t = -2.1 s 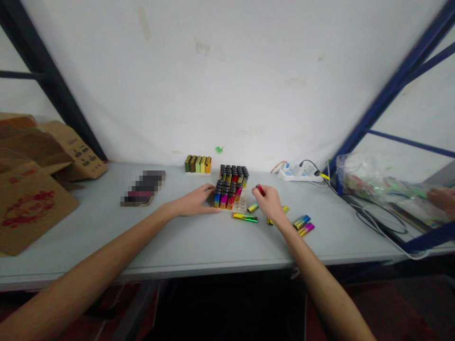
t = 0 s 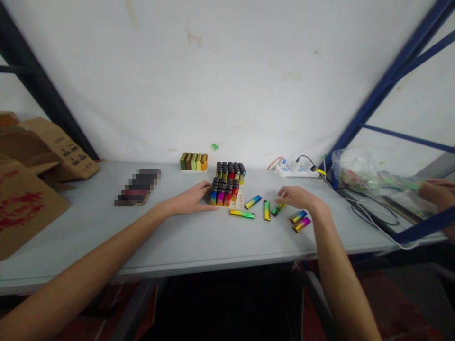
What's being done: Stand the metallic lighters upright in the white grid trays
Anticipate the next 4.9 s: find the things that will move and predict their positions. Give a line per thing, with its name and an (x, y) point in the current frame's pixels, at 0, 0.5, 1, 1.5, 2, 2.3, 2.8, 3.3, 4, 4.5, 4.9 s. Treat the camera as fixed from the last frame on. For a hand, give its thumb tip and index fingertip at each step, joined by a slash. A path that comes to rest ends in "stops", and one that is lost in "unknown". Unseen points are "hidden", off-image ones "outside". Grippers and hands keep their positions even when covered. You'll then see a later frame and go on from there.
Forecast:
green-gold metallic lighter: (279, 207) (278, 206) (267, 185) (261, 181) (256, 185) (257, 182) (262, 185) (251, 189) (237, 194) stops
blue-gold metallic lighter: (252, 202) (252, 202) (252, 202) (252, 202) (252, 202) (252, 202) (252, 202) (252, 202) (252, 202) (252, 202) (253, 193)
right hand: (277, 201)/(278, 198) (272, 203)/(273, 197) (262, 183)/(263, 181) (253, 185)/(256, 183) (249, 186)/(250, 186) (251, 180)/(250, 185) (252, 181)/(262, 192) unknown

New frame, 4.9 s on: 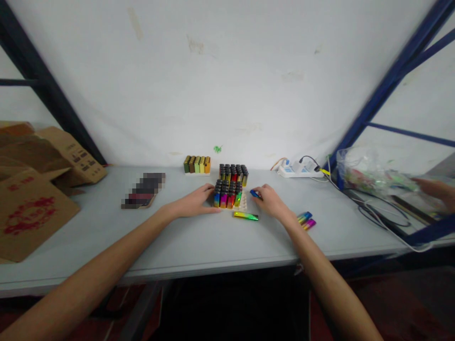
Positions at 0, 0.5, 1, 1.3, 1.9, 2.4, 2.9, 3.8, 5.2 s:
blue-gold metallic lighter: (256, 194) (258, 183) (260, 190) (257, 185) (239, 201) (232, 204) stops
green-gold metallic lighter: (271, 213) (271, 213) hidden hidden hidden (269, 207) (266, 200) (271, 184) (242, 192)
right hand: (254, 197)/(253, 194) (250, 180)/(254, 190) (252, 188)/(261, 197) (248, 184)/(253, 191) (236, 201)/(244, 206) (255, 196)/(260, 198) (259, 198)/(262, 199) (262, 181)/(271, 192) (240, 193)/(243, 196)

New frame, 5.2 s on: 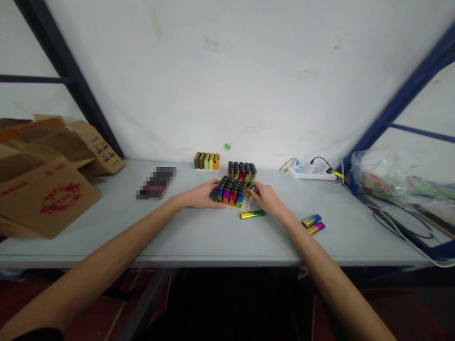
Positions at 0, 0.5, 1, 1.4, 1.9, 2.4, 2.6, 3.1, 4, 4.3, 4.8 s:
green-gold metallic lighter: (252, 214) (252, 213) (260, 196) (262, 187) (270, 187) (265, 186) (262, 185) (250, 193) stops
magenta-gold metallic lighter: (316, 228) (316, 228) (316, 228) (316, 228) (316, 228) (316, 228) (316, 228) (316, 228) (316, 228) (304, 231) (300, 238)
blue-gold metallic lighter: (311, 221) (311, 221) (311, 221) (311, 221) (311, 221) (311, 221) (311, 221) (311, 221) (311, 221) (308, 217) (292, 201)
right hand: (247, 191)/(250, 193) (255, 218)/(255, 209) (258, 198)/(259, 195) (258, 186)/(257, 187) (259, 181)/(272, 195) (255, 183)/(263, 193) (254, 184)/(258, 191) (249, 191)/(255, 198) (304, 211)/(315, 208) (292, 215)/(303, 213) (288, 205)/(287, 200)

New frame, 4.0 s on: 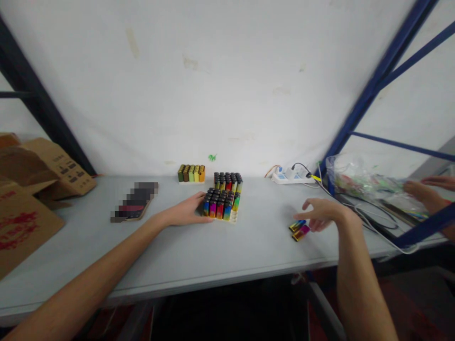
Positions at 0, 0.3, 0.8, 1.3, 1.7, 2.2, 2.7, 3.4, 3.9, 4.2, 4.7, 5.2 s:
magenta-gold metallic lighter: (301, 232) (291, 239) (287, 247) (287, 247) (283, 245) (270, 243) (264, 227) (264, 211) (259, 189) (258, 196) (253, 195) (237, 206)
blue-gold metallic lighter: (297, 224) (294, 224) (279, 209) (265, 237) (265, 237) (265, 237) (258, 227) (261, 214) (260, 219) stops
right hand: (291, 217)/(301, 212) (280, 221)/(290, 218) (276, 212)/(275, 207) (272, 223)/(276, 219) (283, 245)/(277, 240) (281, 249)/(268, 243) (260, 236)/(253, 226) (258, 209)/(264, 209) (252, 190)/(250, 194) (249, 189)/(258, 204) (245, 192)/(249, 201) (236, 202)/(241, 209)

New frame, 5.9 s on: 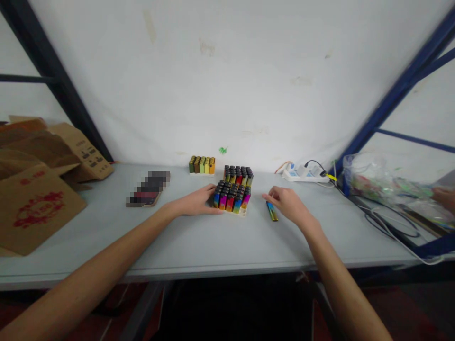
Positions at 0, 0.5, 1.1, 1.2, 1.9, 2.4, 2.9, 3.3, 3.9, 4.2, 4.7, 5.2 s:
white grid tray of rainbow lighters: (231, 199) (231, 200) (232, 201) (232, 200) (232, 200) (232, 201) (232, 200) (232, 199) (236, 195) (238, 190) (237, 193) (234, 193)
blue-gold metallic lighter: (272, 210) (276, 203) (270, 192) (269, 192) (268, 193) (259, 194) (247, 204) (245, 206) (250, 198) stops
left hand: (224, 214)/(224, 198) (224, 213)/(225, 197) (224, 214)/(225, 198) (224, 213)/(225, 198) (223, 213)/(224, 196) (223, 213)/(225, 198) (223, 213)/(226, 196) (223, 214)/(225, 196) (230, 210)/(225, 193) (234, 205)/(221, 180) (233, 207)/(230, 189) (231, 208)/(226, 188)
right hand: (261, 197)/(268, 202) (269, 201)/(271, 205) (260, 188)/(269, 200) (261, 190)/(268, 201) (258, 191)/(266, 201) (254, 191)/(256, 196) (248, 199)/(252, 201) (248, 200)/(254, 207) (248, 204)/(250, 196) (247, 193)/(256, 174) (249, 180)/(244, 172) (249, 181)/(242, 173)

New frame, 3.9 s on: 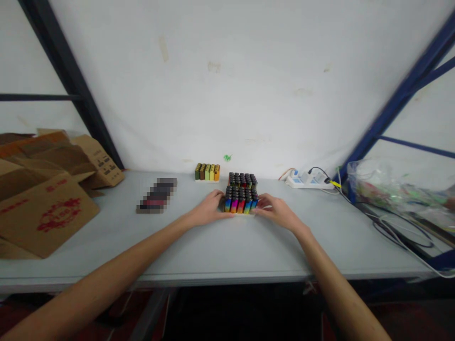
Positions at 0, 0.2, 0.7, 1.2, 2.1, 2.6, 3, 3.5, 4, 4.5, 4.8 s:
white grid tray of rainbow lighters: (241, 202) (243, 197) (242, 199) (239, 199) (240, 199) (240, 199) (240, 199) (240, 199) (239, 200) (212, 203) (219, 189)
white grid tray of dark gold lighters: (242, 182) (242, 182) (241, 184) (239, 184) (239, 183) (239, 183) (238, 183) (239, 180) (238, 180) (250, 185) (261, 194)
blue-gold metallic lighter: (247, 207) (247, 207) (247, 207) (247, 207) (247, 207) (247, 207) (247, 207) (247, 207) (247, 207) (229, 207) (234, 190)
blue-gold metallic lighter: (254, 206) (254, 206) (254, 206) (254, 206) (254, 206) (254, 206) (254, 206) (254, 206) (254, 206) (231, 205) (235, 189)
left hand: (235, 216)/(229, 200) (238, 211)/(226, 186) (238, 214)/(234, 195) (236, 214)/(231, 194) (220, 200)/(223, 200) (219, 196)/(223, 196) unknown
right hand: (252, 211)/(255, 202) (252, 200)/(260, 180) (254, 187)/(248, 179) (253, 187)/(246, 180) (267, 197)/(265, 193) (265, 192)/(264, 187) (255, 180)/(245, 179) (244, 173)/(243, 163) (227, 184)/(227, 173) (245, 185)/(242, 174) (253, 197)/(251, 175)

